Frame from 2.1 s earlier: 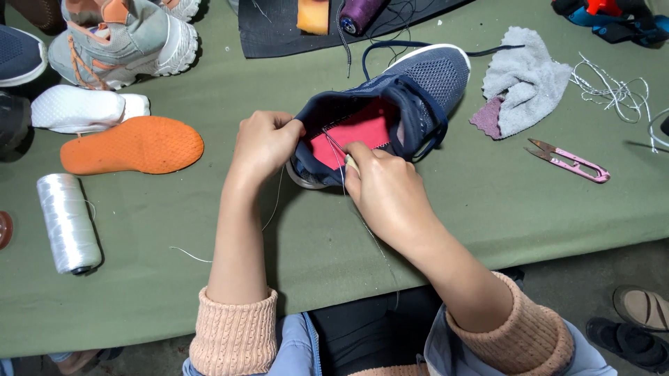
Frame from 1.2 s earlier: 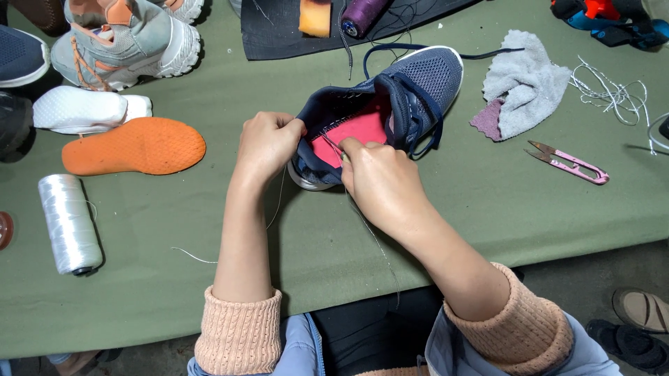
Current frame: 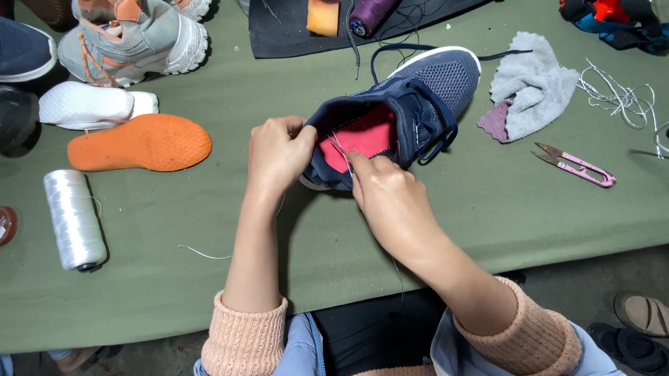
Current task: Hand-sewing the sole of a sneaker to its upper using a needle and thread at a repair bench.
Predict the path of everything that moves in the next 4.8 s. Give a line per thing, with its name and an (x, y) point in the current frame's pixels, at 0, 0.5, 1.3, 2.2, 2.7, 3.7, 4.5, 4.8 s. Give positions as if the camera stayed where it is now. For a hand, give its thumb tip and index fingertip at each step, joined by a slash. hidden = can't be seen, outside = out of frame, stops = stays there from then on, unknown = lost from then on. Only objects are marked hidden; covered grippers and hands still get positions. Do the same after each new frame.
navy knit sneaker with white sole: (393, 117) (394, 117) (414, 145) (392, 120) (392, 122) (386, 103) stops
length of white sewing thread: (343, 157) (343, 156) (258, 239) (343, 167) (333, 152) (346, 172) (354, 203) (345, 177)
left hand: (303, 136)/(315, 144) (305, 136)/(317, 144) (345, 198)/(337, 167) (321, 142)/(317, 138) (316, 143)/(317, 138) (291, 128)/(304, 142) (293, 128)/(301, 149) (294, 132)/(300, 150)
right hand: (361, 176)/(351, 161) (359, 175)/(350, 161) (371, 214)/(369, 198) (351, 178)/(347, 167) (346, 178)/(343, 163) (348, 135)/(342, 140) (339, 141)/(338, 144) (335, 142)/(338, 148)

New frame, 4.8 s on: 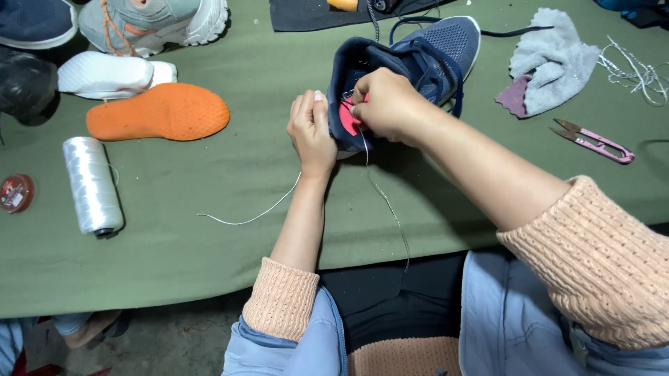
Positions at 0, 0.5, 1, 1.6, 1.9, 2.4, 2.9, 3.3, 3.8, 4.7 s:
navy knit sneaker with white sole: (408, 69) (407, 73) (409, 66) (426, 111) (424, 108) (427, 104) (425, 107) (425, 108) (421, 111) (401, 87)
length of white sewing thread: (365, 146) (371, 155) (372, 140) (393, 220) (393, 216) (392, 214) (395, 219) (399, 226) (398, 227) (273, 198)
left hand: (315, 98)/(320, 118) (319, 94)/(321, 117) (319, 93)/(319, 116) (351, 136)/(354, 130) (351, 135)/(354, 126) (350, 133)/(354, 127) (356, 137)/(360, 132) (357, 140)/(359, 139) (350, 137)/(354, 137) (355, 152)/(333, 129)
right hand: (356, 110)/(358, 116) (365, 109)/(358, 116) (355, 107)/(358, 110) (393, 182)/(391, 172) (384, 181)/(391, 176) (391, 171)/(407, 166) (389, 171)/(392, 180) (408, 185)/(414, 192) (405, 188)/(414, 187) (382, 167)/(379, 144)

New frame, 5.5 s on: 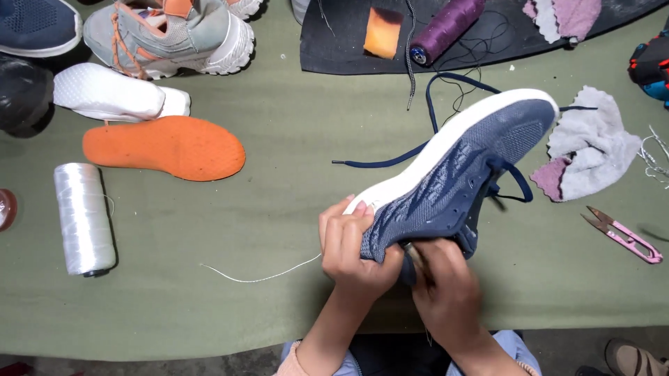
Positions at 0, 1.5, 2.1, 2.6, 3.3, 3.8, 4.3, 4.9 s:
navy knit sneaker with white sole: (452, 178) (461, 203) (463, 204) (461, 202) (459, 190) stops
wooden-handled sewing awl: (414, 256) hidden hidden (447, 275) (423, 262) (426, 266) stops
length of white sewing thread: (293, 268) (421, 313) (427, 315) (424, 312) (418, 296) (418, 297) (417, 288) (434, 323)
left hand: (377, 244)/(372, 225) (386, 235)/(383, 229) (379, 237)/(374, 237) (380, 228)/(377, 238) (368, 214)/(375, 221) (376, 204)/(372, 213) (378, 210)/(379, 222) (396, 214)/(392, 203)
right hand: (418, 264)/(411, 246) (429, 276)/(433, 253) (424, 271)/(427, 257) (422, 271)/(428, 264) (401, 254)/(403, 262) (403, 260)/(412, 247) (415, 256)/(406, 259) (401, 260)/(420, 257)

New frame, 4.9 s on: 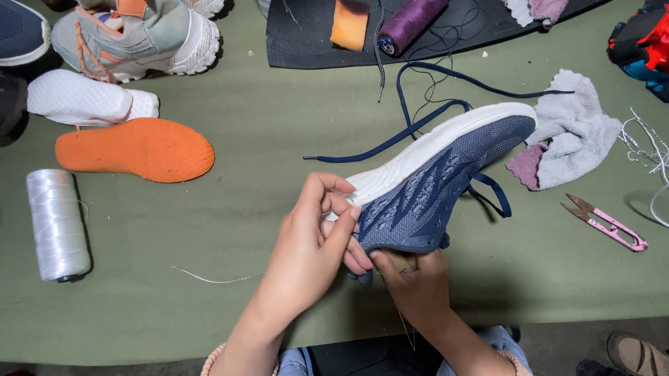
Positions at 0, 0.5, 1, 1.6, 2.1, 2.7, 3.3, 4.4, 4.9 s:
navy knit sneaker with white sole: (429, 183) (423, 186) (424, 187) (432, 201) (433, 204) (429, 167) (430, 150) (441, 129) (442, 138)
length of white sewing thread: (402, 319) (338, 223) (390, 290) (391, 292) (393, 292) (388, 267) (265, 204) (404, 275) (407, 299)
left hand: (354, 207)/(351, 196) (388, 246)/(337, 212) (372, 232)/(342, 215) (359, 221)/(357, 224) (339, 214)/(354, 214) (333, 169)/(348, 172) (326, 191)/(343, 162) (339, 143)/(341, 128) (339, 154)/(342, 135)
right hand: (377, 255)/(395, 252) (383, 255)/(396, 248) (385, 254)/(395, 263) (379, 263)/(389, 255) (390, 252)/(396, 240) (376, 211)/(375, 205) (372, 207)/(371, 203) (374, 167)/(372, 167) (377, 179)/(381, 187)

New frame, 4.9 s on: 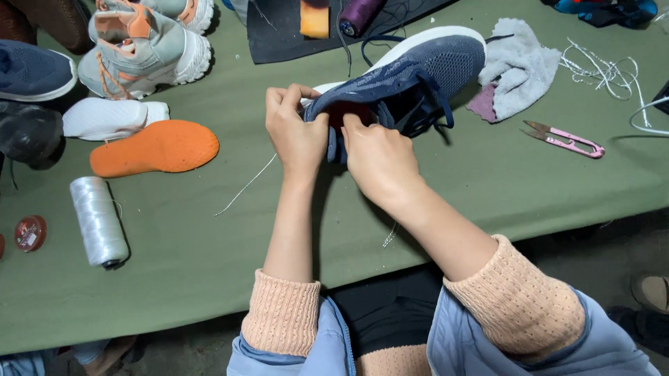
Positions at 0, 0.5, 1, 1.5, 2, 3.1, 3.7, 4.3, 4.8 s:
navy knit sneaker with white sole: (395, 86) (383, 74) (387, 76) (386, 81) stops
wooden-handled sewing awl: hidden (349, 138) (363, 136) (355, 148) (352, 147) (354, 145) (359, 148) (354, 140) (355, 140)
length of white sewing thread: (393, 230) (335, 122) (346, 123) (344, 131) (345, 136) (347, 133) (343, 128) (339, 147) (346, 149)
left hand: (318, 119)/(316, 100) (310, 113)/(306, 101) (304, 83)/(311, 96) (310, 91)/(310, 106) (313, 95)/(312, 108) stops
right hand: (347, 126)/(355, 137) (351, 144)/(354, 144) (357, 140)/(361, 137) (354, 155)/(356, 140) (350, 151)/(351, 138) (353, 147)/(354, 133) (352, 149)/(353, 136) (355, 160)/(355, 153) (357, 156)/(354, 152)

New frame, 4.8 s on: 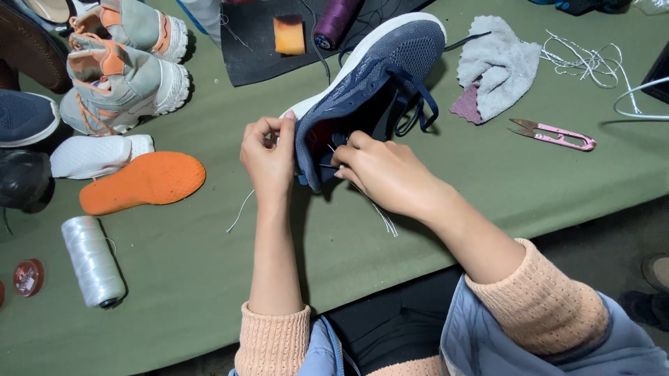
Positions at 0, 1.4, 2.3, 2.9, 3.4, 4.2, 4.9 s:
navy knit sneaker with white sole: (366, 96) (365, 99) (372, 115) (369, 110) (360, 95) stops
wooden-handled sewing awl: (340, 156) (395, 192) (466, 175) stops
length of white sewing thread: (332, 165) (331, 174) (362, 238) (360, 238) (349, 227) (311, 148) (296, 133)
left hand: (290, 117)/(292, 131) (291, 116)/(291, 130) (303, 151)/(297, 147) (295, 130)/(288, 136) (279, 98)/(280, 108) (235, 109)/(246, 112) (250, 140)/(259, 141)
right hand: (343, 172)/(341, 167) (376, 194)/(386, 201) (363, 205)/(339, 190) (326, 172)/(327, 163) (312, 150)/(311, 161) (314, 154)/(317, 166) (375, 132)/(365, 159)

